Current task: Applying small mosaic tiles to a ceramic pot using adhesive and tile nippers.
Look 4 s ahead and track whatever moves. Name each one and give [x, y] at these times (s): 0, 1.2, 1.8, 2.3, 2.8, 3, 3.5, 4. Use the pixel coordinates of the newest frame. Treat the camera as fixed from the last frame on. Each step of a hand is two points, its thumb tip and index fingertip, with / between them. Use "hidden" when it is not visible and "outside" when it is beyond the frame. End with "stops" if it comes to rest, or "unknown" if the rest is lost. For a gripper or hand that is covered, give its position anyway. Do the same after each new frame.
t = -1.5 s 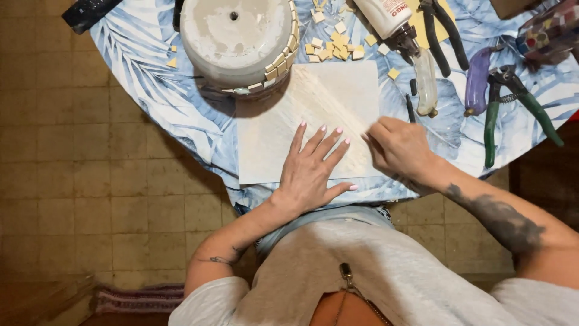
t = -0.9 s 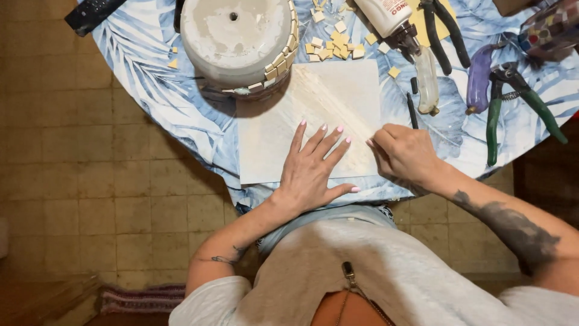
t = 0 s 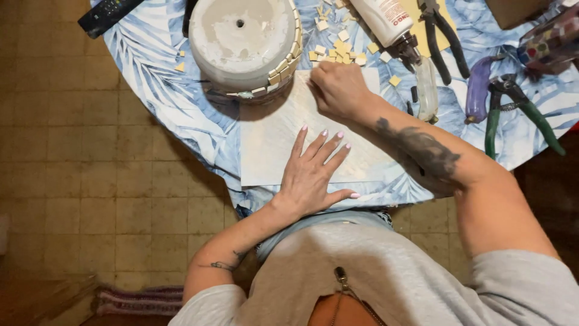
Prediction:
small yellow mosaic tile: hidden [364, 129] [365, 134] [370, 140] hidden hidden hidden [363, 134]
left hand: [359, 196]/[348, 147] [356, 139]/[363, 116] [359, 142]/[365, 125] [357, 168]/[353, 137] [355, 179]/[347, 146] [358, 181]/[349, 146] [355, 179]/[348, 145] [361, 144]/[369, 119]
right hand: [313, 84]/[321, 87] [370, 120]/[369, 143] [371, 124]/[371, 143] [374, 138]/[382, 143] [327, 102]/[334, 100] [372, 142]/[376, 144] [363, 139]/[369, 139] [368, 131]/[366, 143]

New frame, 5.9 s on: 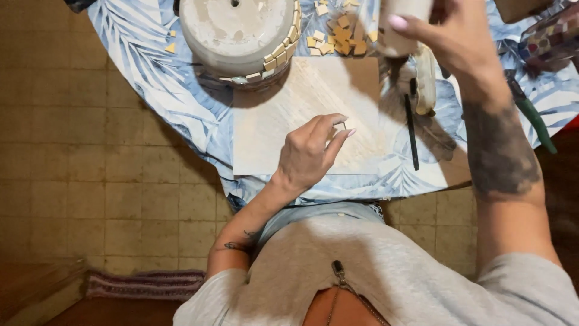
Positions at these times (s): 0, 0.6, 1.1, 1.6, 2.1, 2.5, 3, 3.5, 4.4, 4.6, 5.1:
small yellow mosaic tile: [345, 127] [357, 127] [356, 127] [355, 126] [355, 125] [354, 126] [354, 125] [329, 127] [290, 103] [287, 107] [261, 83]
white glue bottle: hidden [481, 63] [480, 70] [478, 75] [479, 75] [478, 74] [477, 61] [368, 3] stops
left hand: [351, 132]/[344, 120] [349, 133]/[348, 122] [345, 132]/[348, 121] [342, 132]/[347, 120] [341, 131]/[347, 121] [344, 131]/[347, 121] [351, 132]/[345, 121] [327, 131]/[328, 125] [281, 97]/[291, 112] [281, 98]/[291, 114] [261, 122]/[255, 114]

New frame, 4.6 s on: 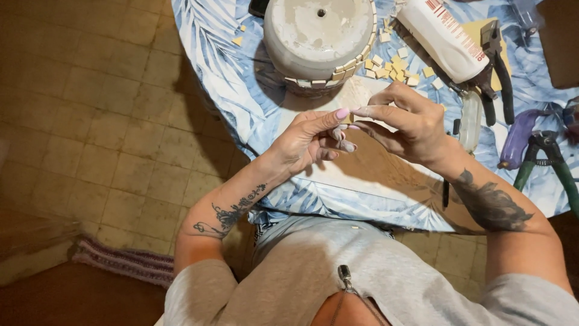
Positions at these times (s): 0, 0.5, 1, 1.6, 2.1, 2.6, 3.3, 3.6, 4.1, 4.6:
small yellow mosaic tile: [346, 118] [332, 90] [328, 83] [329, 81] stops
left hand: [343, 109]/[346, 126] [320, 126]/[316, 117] [312, 99]/[306, 88] [318, 99]/[316, 87] [318, 98]/[315, 85] [311, 101]/[308, 86] [310, 106]/[312, 92] [311, 107]/[313, 95] [312, 108]/[307, 89] [315, 110]/[311, 96]
right hand: [358, 118]/[359, 111] [340, 92]/[340, 87] [332, 87]/[335, 76] [331, 80]/[335, 70] [327, 78]/[354, 68] [324, 76]/[366, 59] [321, 75]/[359, 58] [322, 75]/[359, 59] [385, 70]/[381, 74] [344, 96]/[350, 90]

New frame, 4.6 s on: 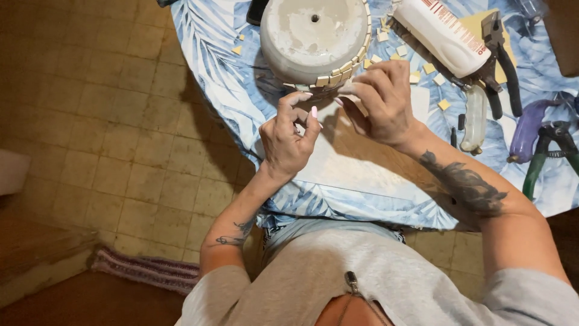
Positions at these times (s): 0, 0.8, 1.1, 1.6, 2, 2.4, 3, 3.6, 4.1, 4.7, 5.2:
left hand: [311, 113]/[306, 99] [307, 113]/[300, 97] [306, 112]/[300, 96] [307, 113]/[302, 98] [308, 114]/[302, 98] [310, 113]/[304, 92] [313, 110]/[309, 87] [315, 109]/[311, 85] [309, 111]/[301, 89] stops
right hand: [339, 98]/[345, 91] [319, 88]/[331, 73] [323, 81]/[328, 78] [314, 97]/[319, 76] [320, 87]/[322, 74] [319, 80]/[324, 73] [317, 86]/[327, 73] [331, 78]/[334, 72] [337, 100]/[346, 70] [323, 111]/[318, 81] [325, 105]/[318, 81]

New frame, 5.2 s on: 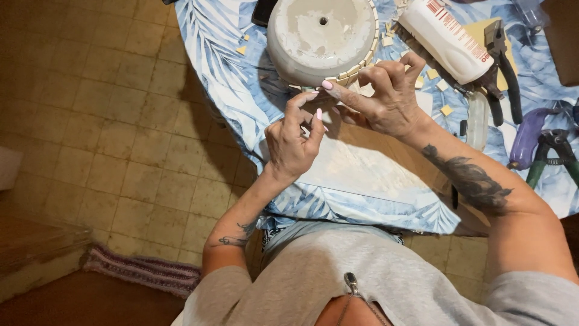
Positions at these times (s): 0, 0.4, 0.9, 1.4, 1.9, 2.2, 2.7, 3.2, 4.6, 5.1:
right hand: [331, 107]/[326, 83] [334, 104]/[325, 84] [333, 104]/[325, 83] [359, 87]/[369, 62] [330, 86]/[339, 76] [332, 84]/[337, 74] [335, 82]/[339, 74] [335, 98]/[349, 73] [331, 101]/[327, 84] [334, 96]/[327, 84]

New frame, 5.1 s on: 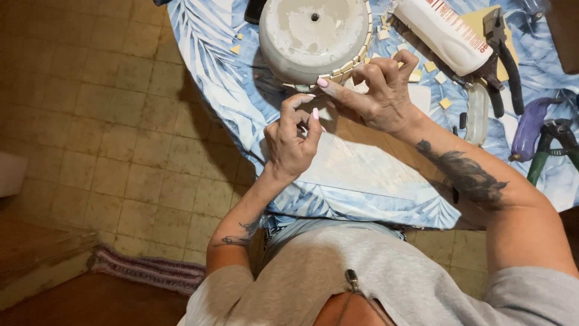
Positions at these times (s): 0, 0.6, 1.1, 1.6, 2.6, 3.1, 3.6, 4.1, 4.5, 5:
left hand: [312, 115]/[308, 98] [314, 115]/[310, 98] [316, 118]/[312, 99] [314, 117]/[311, 99] [307, 111]/[304, 95] [309, 113]/[306, 96] [312, 113]/[308, 95] [314, 113]/[309, 94] [313, 105]/[312, 80] [313, 105]/[312, 81]
right hand: [327, 93]/[319, 81] [326, 92]/[321, 81] [331, 92]/[320, 81] [332, 109]/[331, 81] [321, 113]/[325, 87] [332, 97]/[323, 84] [334, 96]/[323, 83] [330, 108]/[335, 75] [336, 82]/[340, 75] [333, 82]/[342, 69]

